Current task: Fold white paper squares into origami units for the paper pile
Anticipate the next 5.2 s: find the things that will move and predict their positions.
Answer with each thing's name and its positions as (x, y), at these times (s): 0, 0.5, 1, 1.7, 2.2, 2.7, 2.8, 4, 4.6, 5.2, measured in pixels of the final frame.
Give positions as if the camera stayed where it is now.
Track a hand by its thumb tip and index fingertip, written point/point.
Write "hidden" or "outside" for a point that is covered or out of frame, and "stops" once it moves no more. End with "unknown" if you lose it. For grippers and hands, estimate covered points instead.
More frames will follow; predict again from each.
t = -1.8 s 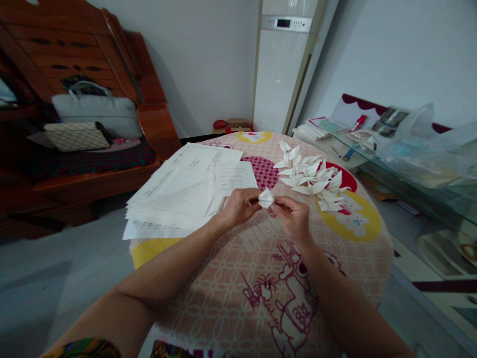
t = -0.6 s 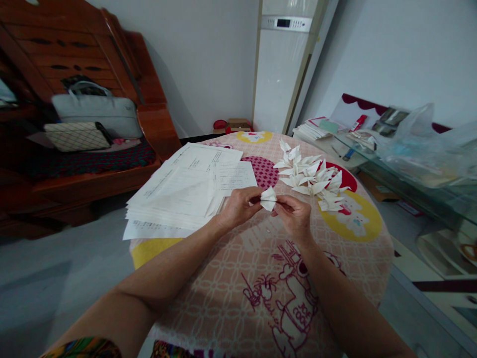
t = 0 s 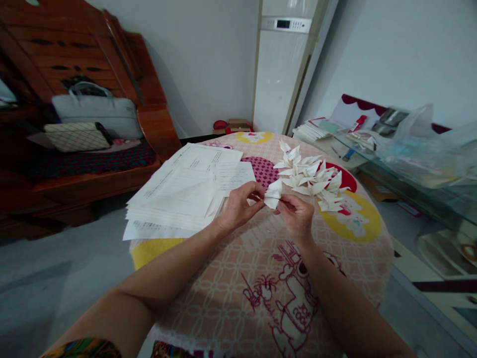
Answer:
left hand: (267, 201)/(264, 197) (264, 199)/(265, 199) (262, 200)/(265, 199) (264, 202)/(268, 203) (264, 199)/(266, 198) (268, 198)/(267, 198) (268, 199)/(265, 198) (271, 200)/(268, 202) (268, 198)/(264, 207) (273, 203)/(270, 208)

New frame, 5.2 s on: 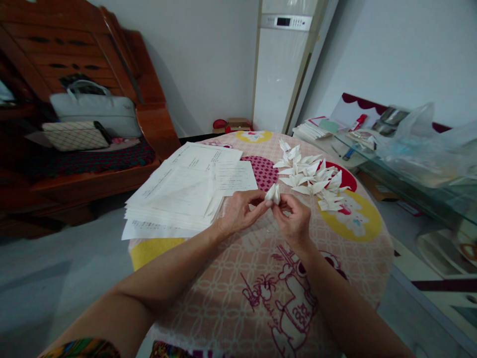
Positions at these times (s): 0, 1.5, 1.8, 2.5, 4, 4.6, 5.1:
white origami paper crane: (273, 195) (271, 197) (270, 191) (269, 193) (261, 208) (260, 205) (267, 194)
left hand: (272, 203)/(270, 208) (271, 203)/(270, 203) (273, 203)/(268, 205) (274, 202)/(266, 207) (268, 197)/(258, 207) (264, 189)/(254, 201) (271, 201)/(266, 200)
right hand: (273, 205)/(273, 201) (270, 208)/(275, 197) (272, 204)/(274, 198) (272, 203)/(273, 205) (266, 210)/(267, 216) (263, 212)/(268, 221) (269, 205)/(271, 213)

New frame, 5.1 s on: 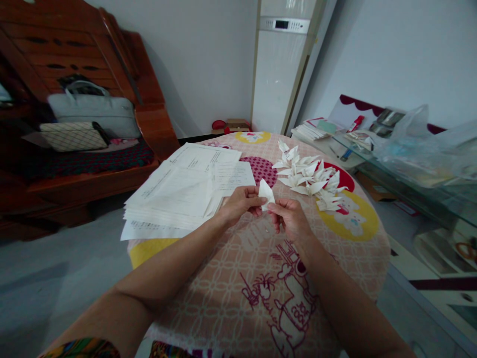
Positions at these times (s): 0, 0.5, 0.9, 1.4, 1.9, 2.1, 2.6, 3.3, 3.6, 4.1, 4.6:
left hand: (270, 201)/(265, 201) (272, 205)/(273, 194) (268, 201)/(267, 187) (265, 200)/(263, 196) (269, 203)/(268, 193) (273, 205)/(270, 194) (274, 202)/(270, 195) (266, 200)/(263, 205) (264, 204)/(266, 208) (270, 201)/(269, 204) (269, 193)/(269, 196)
right hand: (268, 204)/(270, 213) (271, 200)/(271, 211) (270, 200)/(270, 211) (269, 204)/(266, 207) (267, 205)/(266, 198) (274, 199)/(268, 198) (276, 197)/(270, 203) (277, 204)/(271, 206) (275, 203)/(270, 200) (278, 199)/(276, 209) (279, 196)/(276, 199)

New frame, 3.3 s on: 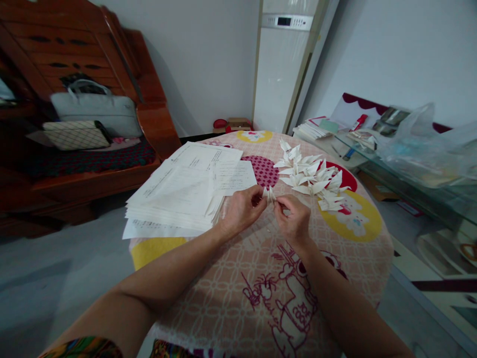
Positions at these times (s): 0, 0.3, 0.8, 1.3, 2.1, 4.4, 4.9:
left hand: (268, 200)/(264, 204) (266, 204)/(267, 208) (271, 201)/(271, 204) (271, 193)/(271, 196) (264, 190)/(265, 191) unknown
right hand: (279, 204)/(272, 205) (276, 203)/(272, 200) (279, 199)/(277, 209) (281, 195)/(277, 199) (286, 192)/(284, 195) (287, 192)/(285, 198) (278, 196)/(278, 196)

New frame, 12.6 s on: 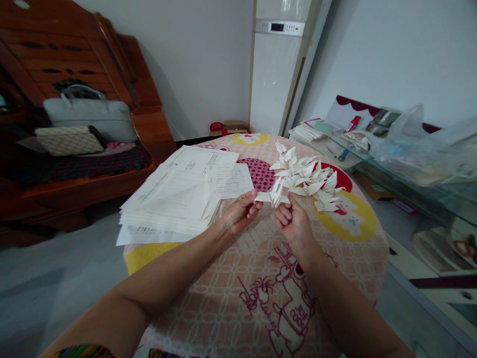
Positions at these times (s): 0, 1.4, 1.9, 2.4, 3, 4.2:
white origami paper crane: (275, 196) (273, 196) (273, 196) (268, 203) (272, 201) (267, 201)
left hand: (259, 189)/(254, 201) (262, 191)/(257, 203) (262, 190)/(256, 203) (264, 198)/(263, 205) (267, 195)/(260, 208) (262, 192)/(253, 207)
right hand: (287, 193)/(289, 207) (290, 188)/(292, 206) (289, 188)/(291, 205) (287, 188)/(288, 208) (274, 197)/(279, 211) (280, 194)/(283, 211)

